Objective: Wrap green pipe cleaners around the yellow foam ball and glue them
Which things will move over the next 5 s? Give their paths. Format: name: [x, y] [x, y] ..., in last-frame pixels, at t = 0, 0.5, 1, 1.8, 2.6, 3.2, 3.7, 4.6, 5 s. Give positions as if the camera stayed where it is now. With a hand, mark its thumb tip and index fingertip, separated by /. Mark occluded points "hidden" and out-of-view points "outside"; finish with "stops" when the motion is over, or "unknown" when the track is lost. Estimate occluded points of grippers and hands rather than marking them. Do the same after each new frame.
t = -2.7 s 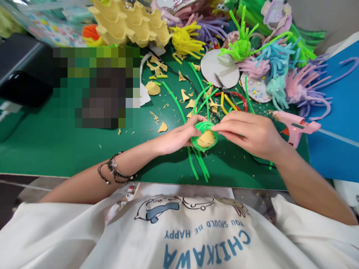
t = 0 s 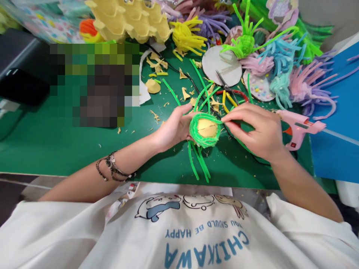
yellow ball wrapped in green pipe cleaner: [205, 129] [207, 138] [205, 143] [204, 142] [203, 135] [202, 133] [203, 132] [209, 139] [210, 139]
left hand: [195, 101]/[216, 119] [203, 127]/[200, 124] [203, 137]/[216, 130] unknown
right hand: [226, 121]/[220, 124] [223, 129]/[216, 130] [214, 134]/[207, 138] [218, 133]/[209, 135] [221, 134]/[214, 138] [221, 132]/[215, 133] [222, 129]/[215, 129] [223, 125]/[215, 124] [228, 128]/[221, 132]

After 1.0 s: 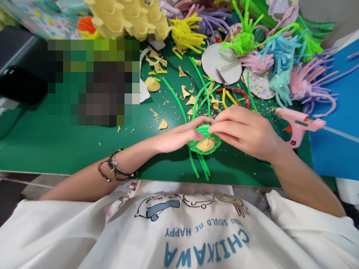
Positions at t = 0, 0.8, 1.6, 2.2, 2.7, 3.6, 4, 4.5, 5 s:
yellow ball wrapped in green pipe cleaner: [205, 140] [203, 139] [202, 132] [202, 131] [202, 129] [209, 137] [210, 137] [207, 140] [208, 140]
right hand: [214, 131]/[207, 135] [217, 131]/[209, 132] [221, 132]/[214, 135] [220, 129]/[215, 131] [222, 126]/[215, 127] [223, 122]/[215, 121] [228, 125]/[221, 130] [219, 131]/[213, 135] [216, 133]/[211, 135]

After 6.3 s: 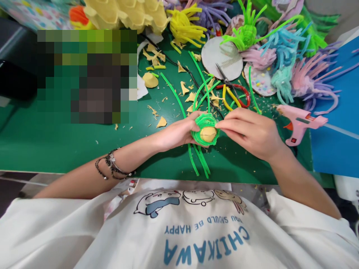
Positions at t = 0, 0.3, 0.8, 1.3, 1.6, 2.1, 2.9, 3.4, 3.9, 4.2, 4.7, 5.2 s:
yellow ball wrapped in green pipe cleaner: [206, 131] [204, 132] [203, 131] [205, 130] [210, 132] [210, 135] [206, 135] [207, 137] [207, 137] [205, 139] [203, 138] [201, 135]
left hand: [200, 132]/[209, 119] [201, 127]/[205, 120] [200, 129]/[203, 117] [201, 131]/[206, 115] [205, 112]/[220, 119] [212, 124]/[213, 123] [204, 134]/[213, 125] [201, 140]/[215, 125] [209, 131]/[218, 124] [207, 135]/[218, 129] [199, 135]/[217, 125] [199, 134]/[213, 118]
right hand: [223, 127]/[215, 128] [223, 127]/[212, 129] [218, 126]/[210, 130] [222, 125]/[210, 127] [224, 120]/[211, 126] [223, 121]/[213, 123] [219, 128]/[210, 131] [218, 130]/[211, 131] [218, 129]/[211, 132] [215, 131]/[209, 135] [220, 131]/[215, 134] [220, 131]/[211, 133]

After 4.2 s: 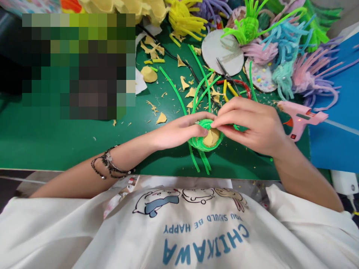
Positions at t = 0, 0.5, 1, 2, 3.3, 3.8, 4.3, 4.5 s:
yellow ball wrapped in green pipe cleaner: [206, 135] [204, 134] [203, 131] [207, 130] [206, 135] [203, 125] stops
left hand: [209, 131]/[219, 125] [201, 131]/[219, 121] [200, 130]/[215, 114] unknown
right hand: [217, 126]/[211, 130] [222, 126]/[217, 129] [222, 127]/[212, 129] [223, 119]/[212, 126] [217, 123]/[209, 126] [220, 122]/[211, 123] [217, 121]/[208, 126] [214, 123]/[206, 127]

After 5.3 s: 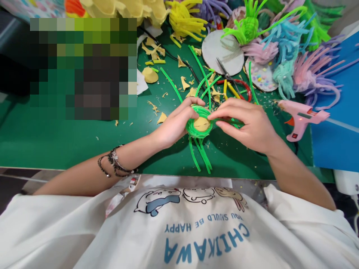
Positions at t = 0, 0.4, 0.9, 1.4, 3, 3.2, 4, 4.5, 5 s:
yellow ball wrapped in green pipe cleaner: [200, 123] [200, 124] [206, 131] [208, 131] [206, 128] [206, 127] [217, 118] [219, 110] [228, 117]
left hand: [197, 116]/[201, 104] [196, 104]/[204, 105] [211, 104]/[219, 121] [210, 114]/[221, 123] [200, 123]/[213, 118] unknown
right hand: [217, 120]/[207, 121] [223, 114]/[218, 117] [227, 109]/[220, 114] [223, 109]/[215, 114] [223, 126]/[215, 129] [223, 125]/[215, 127] [235, 101]/[235, 100] [251, 101]/[236, 103] [260, 100]/[231, 104]

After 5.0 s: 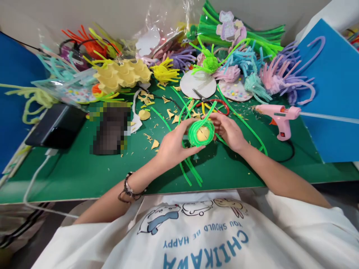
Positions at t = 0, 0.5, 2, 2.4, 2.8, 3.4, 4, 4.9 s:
yellow ball wrapped in green pipe cleaner: [201, 133] [199, 136] [195, 144] [194, 141] [193, 140] [188, 135] [189, 139] [188, 140]
left hand: [205, 147]/[198, 122] [201, 147]/[200, 125] [203, 160]/[197, 138] [204, 155]/[195, 135] [203, 152]/[194, 134] [201, 147]/[188, 130] [200, 155]/[189, 134] [201, 156]/[190, 136]
right hand: [217, 116]/[203, 122] [212, 125]/[209, 122] [206, 133]/[205, 134] [204, 135]/[205, 135] [204, 137]/[203, 138] [201, 141]/[202, 141] [204, 137]/[200, 134] [203, 142]/[195, 140]

